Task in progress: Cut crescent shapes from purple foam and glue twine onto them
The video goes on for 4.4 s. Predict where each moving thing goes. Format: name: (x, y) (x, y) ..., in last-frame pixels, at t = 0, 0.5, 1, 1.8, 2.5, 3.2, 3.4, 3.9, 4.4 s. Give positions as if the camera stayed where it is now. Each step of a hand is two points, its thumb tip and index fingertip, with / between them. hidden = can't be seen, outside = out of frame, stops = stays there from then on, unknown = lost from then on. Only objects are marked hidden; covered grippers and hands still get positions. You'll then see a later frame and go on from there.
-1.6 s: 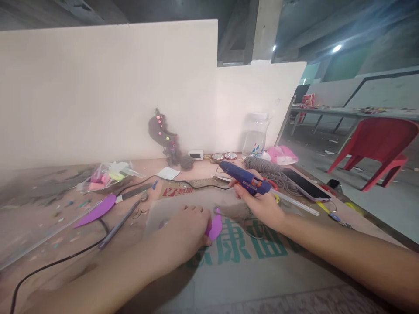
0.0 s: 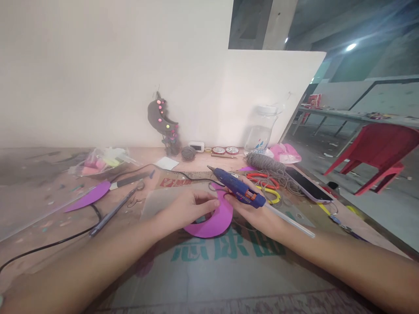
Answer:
blue hot glue gun: (237, 187) (236, 186) (246, 196) (243, 198) (244, 199) (243, 198) (244, 198) (243, 197) (259, 171)
left hand: (221, 202)/(211, 215) (216, 197)/(213, 210) (214, 201)/(207, 214) (213, 203)/(217, 208) (212, 203)/(215, 209) (213, 204)/(214, 210) (214, 203)/(216, 209) (214, 204)/(216, 210) (215, 202)/(206, 214)
right hand: (227, 194)/(230, 192) (224, 194)/(227, 185) (233, 207)/(237, 206) (231, 205)/(236, 204) (231, 205)/(238, 207) (230, 205)/(241, 208) (231, 204)/(242, 206) (230, 204)/(235, 203) (252, 173)/(247, 190)

